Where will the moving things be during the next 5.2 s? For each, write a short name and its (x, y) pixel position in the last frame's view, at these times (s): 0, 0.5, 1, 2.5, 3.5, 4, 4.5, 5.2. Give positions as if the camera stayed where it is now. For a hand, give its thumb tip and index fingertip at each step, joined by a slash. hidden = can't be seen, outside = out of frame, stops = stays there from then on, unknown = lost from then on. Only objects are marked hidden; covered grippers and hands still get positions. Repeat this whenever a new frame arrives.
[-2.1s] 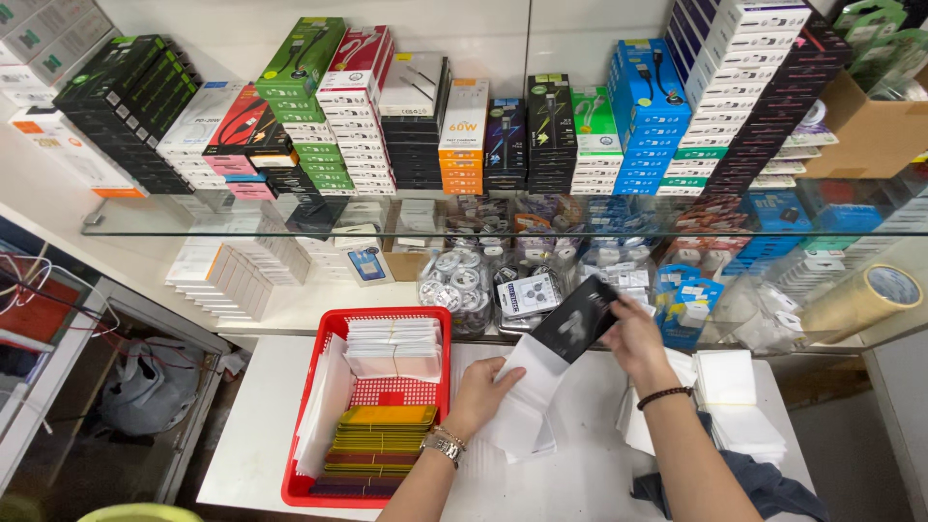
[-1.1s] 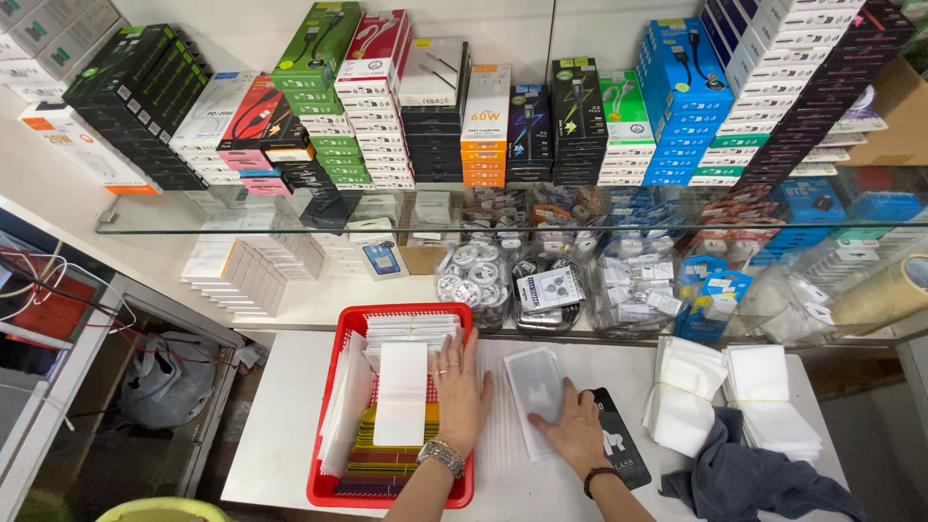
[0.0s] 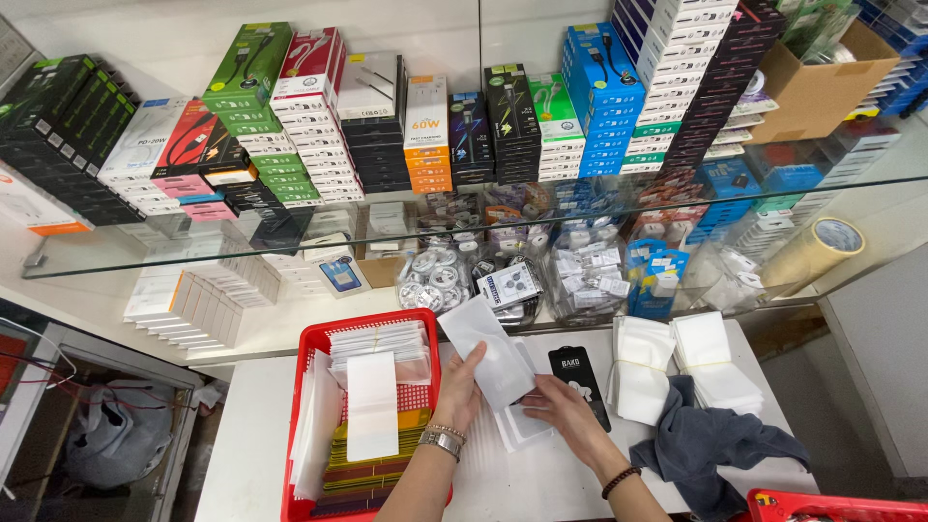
black screen protector: (487, 352) (527, 356) (524, 346) (582, 387) (582, 387) hidden hidden hidden
white translucent sleeve: (487, 352) (513, 353) (493, 358) (372, 412) (372, 412) (372, 412) hidden hidden
black screen protector: hidden hidden hidden (517, 390) (528, 367) (578, 386) (577, 377) (591, 391)
white translucent sleeve: hidden hidden hidden (517, 390) (517, 390) (435, 384) (374, 418) (374, 419)
black screen protector: hidden hidden hidden hidden hidden (512, 395) (512, 395) (504, 373)
white translucent sleeve: hidden hidden hidden hidden hidden (512, 395) (512, 395) (504, 372)
left hand: (481, 346)/(486, 340) (535, 402)/(544, 317) (514, 380)/(522, 309) (445, 376)/(417, 334) (523, 373)/(524, 378) (428, 365)/(426, 365) (393, 387)/(350, 353) (504, 352)/(510, 354)
right hand: (541, 379)/(528, 383) (553, 361)/(551, 367) (554, 338)/(557, 347) (524, 404)/(546, 384) (541, 316)/(540, 315) (583, 364)/(576, 329) (554, 377)/(557, 354) (523, 363)/(525, 351)

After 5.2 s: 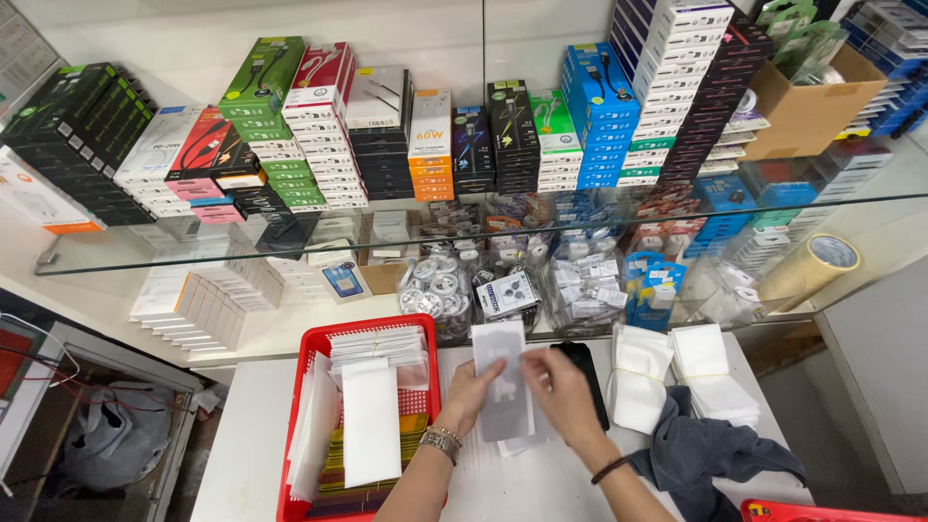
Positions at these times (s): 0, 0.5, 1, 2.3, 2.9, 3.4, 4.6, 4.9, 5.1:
black screen protector: (502, 383) (512, 403) (574, 329) (577, 398) (577, 398) (577, 398) hidden hidden hidden
white translucent sleeve: (502, 381) (512, 403) (523, 391) (373, 420) (373, 420) (373, 420) hidden hidden hidden
black screen protector: hidden hidden hidden (515, 394) (515, 382) (542, 337) (574, 392) stops
white translucent sleeve: hidden hidden hidden (510, 398) (509, 382) (510, 399) (445, 394) (378, 417) (375, 412)
left hand: (502, 361)/(508, 363) (523, 390)/(516, 394) (528, 383)/(519, 393) (495, 392)/(478, 376) (515, 365)/(520, 365) (521, 374)/(527, 364) (433, 376)/(435, 371) (373, 404)/(342, 383) (400, 387)/(359, 353)
right hand: (520, 372)/(522, 360) (535, 371)/(551, 377) (602, 300)/(592, 296) (522, 405)/(533, 396) (531, 352)/(527, 341) (552, 297)/(562, 283) (512, 364)/(513, 352) (509, 407)/(540, 373) (510, 415)/(538, 377)

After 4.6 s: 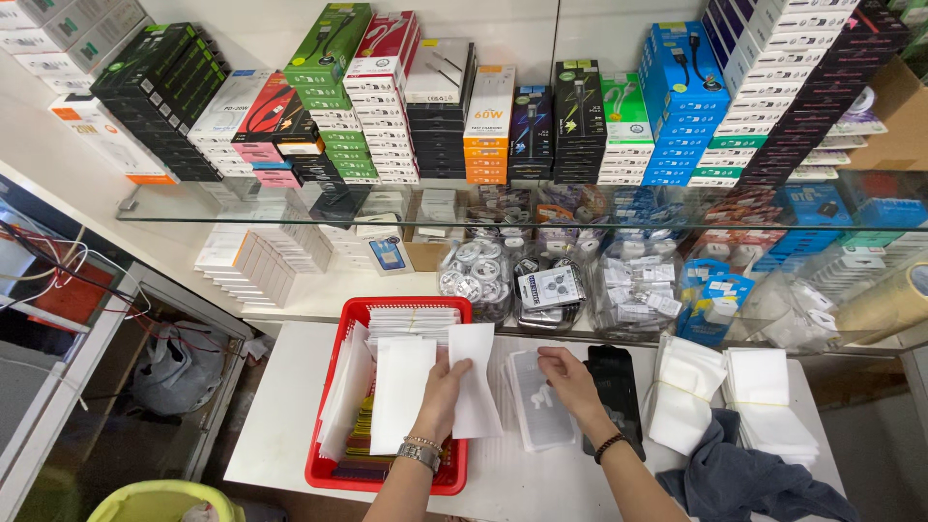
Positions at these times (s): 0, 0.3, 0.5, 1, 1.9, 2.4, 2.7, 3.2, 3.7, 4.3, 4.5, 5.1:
white translucent sleeve: (473, 380) (406, 392) (403, 389) (394, 400) (394, 400) (394, 400) hidden hidden hidden hidden hidden hidden
black screen protector: (541, 399) (541, 399) (541, 399) (524, 387) (548, 339) (585, 332) (610, 378) (608, 397) (618, 407) stops
white translucent sleeve: (541, 399) (541, 399) (541, 399) (523, 387) (535, 410) (539, 435) (433, 390) (395, 410) stops
black screen protector: hidden hidden hidden hidden hidden hidden (538, 399) (538, 399) (534, 400) (500, 386) (519, 394) (566, 383)
white translucent sleeve: hidden hidden hidden hidden hidden hidden (538, 399) (538, 399) (534, 400) (500, 386) (519, 394) (566, 383)
left hand: (463, 361)/(466, 355) (402, 379)/(375, 354) (429, 368)/(394, 329) (521, 359)/(503, 341) (550, 381)/(554, 379) (557, 405)/(571, 403) (439, 359)/(431, 354) (476, 379)/(461, 341) (522, 402)/(512, 395) (525, 389)/(513, 388) (517, 391)/(522, 385) (513, 385)/(493, 366)
right hand: (545, 360)/(547, 348) (536, 403)/(572, 373) (536, 411)/(570, 377) (531, 403)/(533, 397) (566, 316)/(563, 307) (582, 316)/(562, 310) (623, 361)/(636, 339) (602, 401)/(605, 375) (539, 416)/(560, 400) (504, 427)/(517, 403) (533, 402)/(546, 380) (574, 393)/(577, 384)

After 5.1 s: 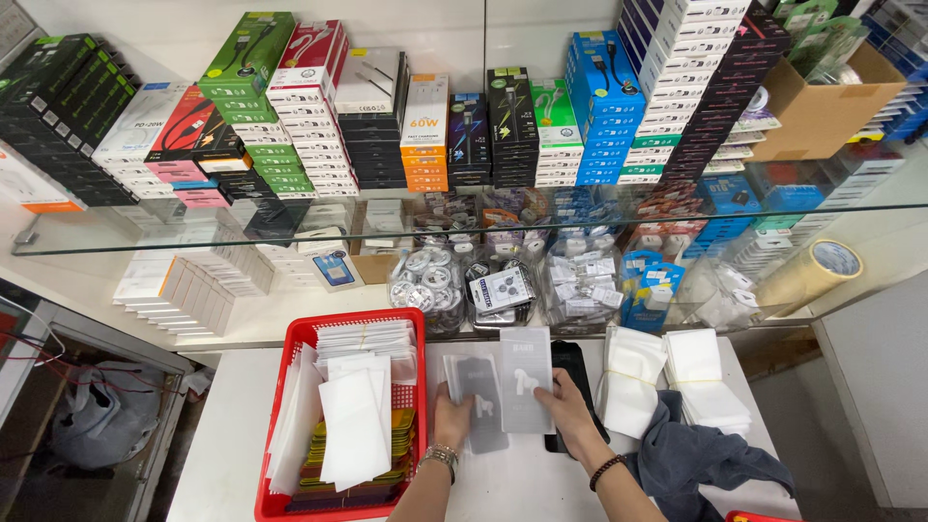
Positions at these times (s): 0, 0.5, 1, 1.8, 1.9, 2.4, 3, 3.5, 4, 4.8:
black screen protector: (526, 380) (499, 386) (503, 394) (496, 407) (499, 403) (529, 333) (561, 385) (573, 402) stops
white translucent sleeve: (526, 380) (499, 385) (503, 393) (494, 407) (497, 403) (501, 391) (367, 406) (359, 425) (365, 418) (365, 418)
black screen protector: hidden hidden hidden hidden hidden hidden (477, 400) (477, 400) (479, 399) (504, 391)
white translucent sleeve: hidden hidden hidden hidden hidden hidden (477, 400) (477, 400) (479, 399) (504, 391)
left hand: (476, 388)/(455, 371) (508, 366)/(507, 372) (514, 379)/(510, 384) (510, 391)/(507, 393) (512, 386)/(507, 391) (511, 372)/(511, 373) (350, 391)/(344, 395) (410, 391)/(381, 356) (461, 383)/(463, 374) (517, 381)/(514, 378)
right hand: (535, 389)/(537, 380) (530, 339)/(524, 331) (530, 346)/(528, 350) (547, 325)/(550, 330) (538, 342)/(539, 346) (555, 301)/(551, 294) (552, 400)/(560, 366) (480, 418)/(505, 387) (499, 402)/(506, 404) (534, 351)/(533, 351)

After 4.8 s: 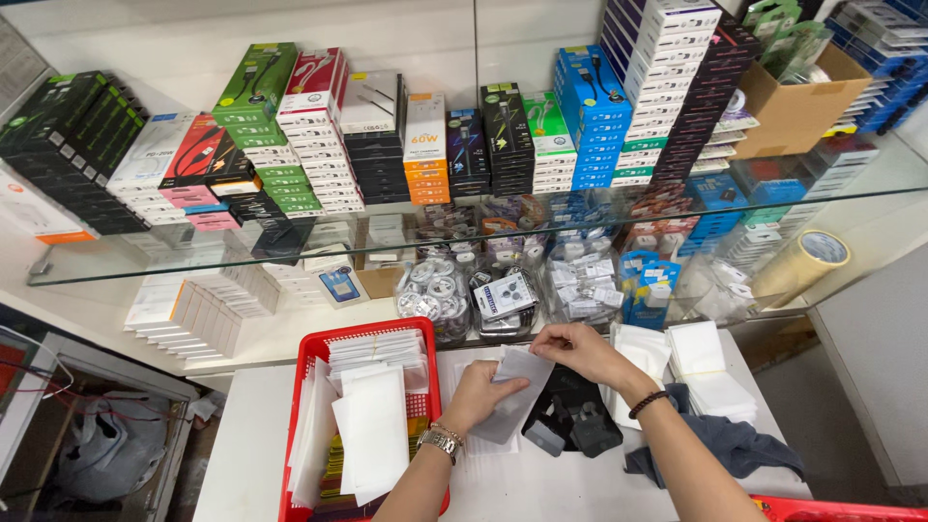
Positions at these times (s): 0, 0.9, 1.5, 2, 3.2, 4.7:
black screen protector: (512, 394) (574, 398) (579, 400) (579, 400) (579, 400) hidden
white translucent sleeve: (512, 394) (374, 430) (370, 434) (370, 434) (370, 434) hidden
black screen protector: hidden (482, 405) (478, 399) (482, 400) (515, 391) (578, 395)
white translucent sleeve: hidden (482, 405) (478, 399) (482, 401) (514, 391) (373, 429)
left hand: (525, 384)/(521, 381) (378, 405)/(338, 377) (496, 407)/(465, 393) (479, 412)/(460, 400) (516, 375)/(519, 378) (371, 414)/(330, 384)
right hand: (539, 353)/(538, 353) (559, 365)/(560, 350) (485, 409)/(503, 391) (483, 404)/(507, 393) (540, 338)/(535, 338) (578, 371)/(568, 351)

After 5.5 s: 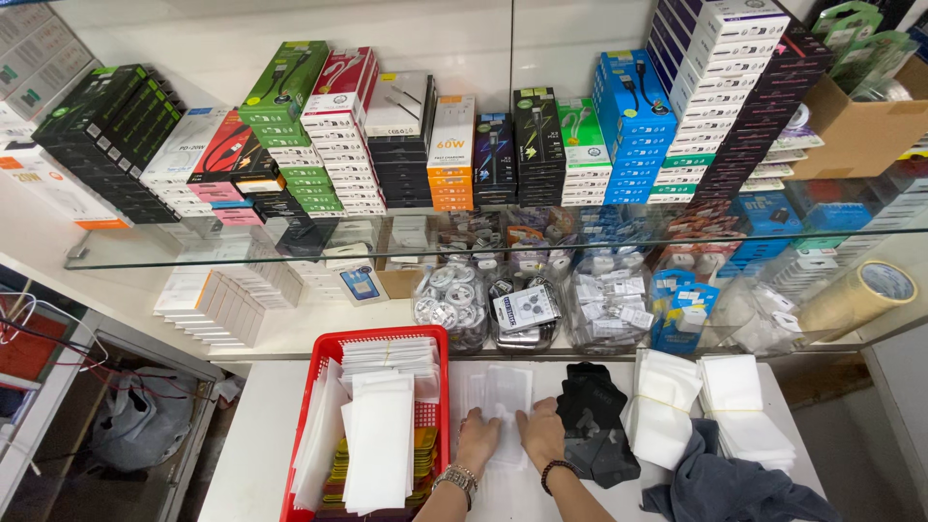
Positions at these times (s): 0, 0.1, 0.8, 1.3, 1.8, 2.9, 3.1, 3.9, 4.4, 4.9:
black screen protector: (506, 413) (505, 416) (540, 404) (584, 345) (595, 419) (593, 426) (593, 426) (593, 426) (593, 426) hidden
white translucent sleeve: (506, 413) (505, 416) (540, 403) (532, 400) (403, 417) (376, 444) (376, 444) (376, 444) hidden hidden
black screen protector: hidden hidden hidden hidden (494, 417) (490, 414) (495, 422) (516, 406) (562, 326) (591, 422)
white translucent sleeve: hidden hidden hidden hidden (494, 417) (490, 414) (496, 422) (511, 410) (432, 415) (363, 444)
left hand: (500, 415)/(477, 402) (502, 416)/(483, 407) (532, 391)/(526, 398) (528, 384)/(525, 389) (390, 399)/(384, 394) (494, 392)/(463, 389) (499, 405)/(480, 411) (524, 394)/(519, 399) (431, 395)/(426, 399) (554, 418)/(536, 391)
right hand: (513, 409)/(532, 405) (518, 414)/(528, 418) (576, 360)/(572, 360) (607, 321)/(603, 317) (584, 399)/(586, 372) (506, 415)/(512, 404) (508, 422)/(516, 411) (546, 379)/(546, 372) (593, 293)/(591, 286) (582, 368)/(579, 362)

